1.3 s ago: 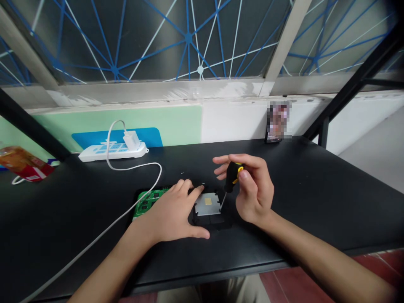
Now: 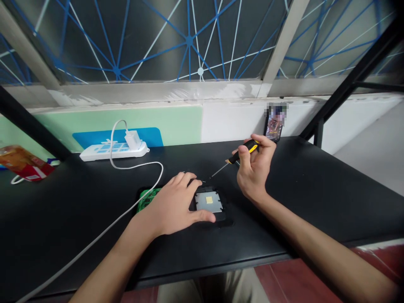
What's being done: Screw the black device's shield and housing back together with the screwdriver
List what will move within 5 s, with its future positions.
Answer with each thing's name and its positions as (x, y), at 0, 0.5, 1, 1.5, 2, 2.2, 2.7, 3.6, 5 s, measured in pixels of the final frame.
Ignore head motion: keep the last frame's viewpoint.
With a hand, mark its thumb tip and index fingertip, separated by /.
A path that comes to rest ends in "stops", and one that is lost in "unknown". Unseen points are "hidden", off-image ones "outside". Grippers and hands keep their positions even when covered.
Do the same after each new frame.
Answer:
black and yellow screwdriver: (234, 157) (228, 159) (228, 160) (233, 157) (230, 164) (233, 165) (227, 173) (223, 175) (220, 174)
left hand: (217, 215)/(203, 187) (212, 205)/(209, 183) (213, 203)/(208, 180) (209, 200)/(204, 177) (211, 207)/(202, 179) (213, 235)/(198, 187) (210, 238)/(203, 189) (218, 238)/(208, 190) (219, 238)/(207, 193)
right hand: (239, 147)/(251, 138) (233, 150)/(243, 142) (234, 151)/(243, 143) (238, 148)/(247, 140) (233, 150)/(239, 139) (234, 150)/(239, 138) (222, 167)/(234, 149) (217, 175)/(228, 152) (218, 175)/(224, 156)

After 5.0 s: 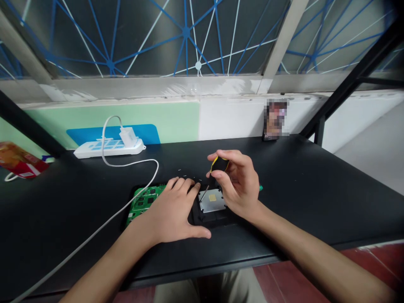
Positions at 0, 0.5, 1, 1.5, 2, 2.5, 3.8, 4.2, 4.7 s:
black and yellow screwdriver: (215, 173) (212, 170) (209, 173) (211, 176) (212, 175) (212, 177) (209, 178) (210, 175) (211, 171)
right hand: (212, 173)/(219, 153) (210, 174)/(211, 153) (209, 175)/(207, 154) (202, 182)/(210, 160) (215, 177)/(211, 155) (204, 183)/(212, 160) (201, 187)/(207, 163) (211, 179)/(210, 155) (207, 177)/(212, 154)

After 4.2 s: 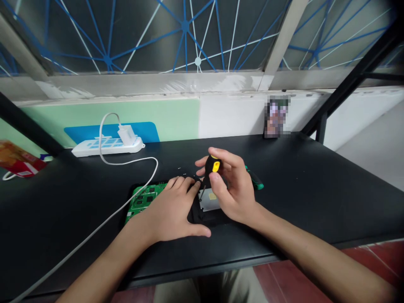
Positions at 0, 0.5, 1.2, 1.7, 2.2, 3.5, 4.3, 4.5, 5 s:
right hand: (211, 177)/(209, 151) (207, 175)/(212, 151) (208, 176)/(209, 153) (200, 181)/(208, 158) (212, 175)/(213, 153) (203, 179)/(213, 153) (204, 180)/(213, 158) (215, 175)/(217, 155) (211, 177)/(217, 161)

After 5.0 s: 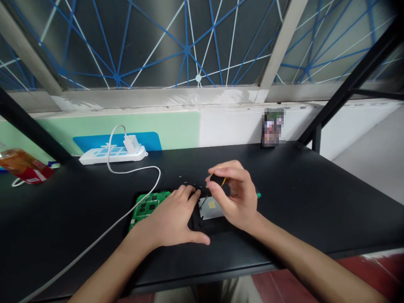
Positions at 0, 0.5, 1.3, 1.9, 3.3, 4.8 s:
black and yellow screwdriver: (214, 183) (213, 186) (213, 185) (211, 181) (225, 163) (227, 182)
right hand: (211, 187)/(216, 173) (207, 189)/(213, 173) (218, 185)/(214, 168) (213, 185)/(213, 163) (228, 155)/(235, 143) (218, 170)/(216, 161)

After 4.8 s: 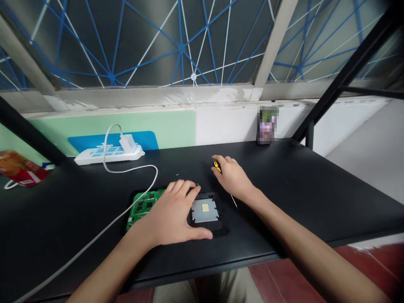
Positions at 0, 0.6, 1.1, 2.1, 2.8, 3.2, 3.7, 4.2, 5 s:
black and yellow screwdriver: (223, 178) (223, 182) (223, 190) stops
silver metal shield plate with yellow pad: (205, 210) (205, 210) (205, 210) (210, 186) (204, 181) (203, 186) (201, 187) (201, 186) (200, 189)
left hand: (213, 238)/(202, 189) (208, 247)/(198, 195) (209, 241)/(200, 194) (208, 242)/(200, 199) (205, 196)/(199, 174) (198, 194)/(197, 173) (198, 194)/(195, 176) (198, 192)/(196, 173) (200, 191)/(199, 174)
right hand: (214, 167)/(213, 158) (214, 172)/(214, 167) (205, 167)/(205, 163) (214, 195)/(209, 180) (207, 190)/(205, 170) (207, 194)/(204, 173) (208, 196)/(204, 170) (208, 195)/(204, 171) (204, 201)/(200, 173)

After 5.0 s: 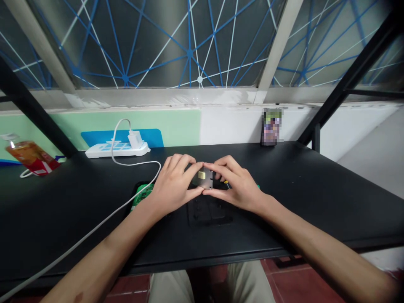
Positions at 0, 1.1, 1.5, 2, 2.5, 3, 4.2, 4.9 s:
silver metal shield plate with yellow pad: (203, 178) (205, 179) (204, 174) (204, 176) (204, 176) (205, 176) (211, 180) (205, 176)
left hand: (203, 184)/(203, 167) (209, 191)/(205, 169) (199, 185)/(196, 167) (200, 186)/(198, 168) (199, 187)/(198, 167) (200, 186)/(198, 168) (215, 195)/(211, 167) (203, 187)/(200, 166)

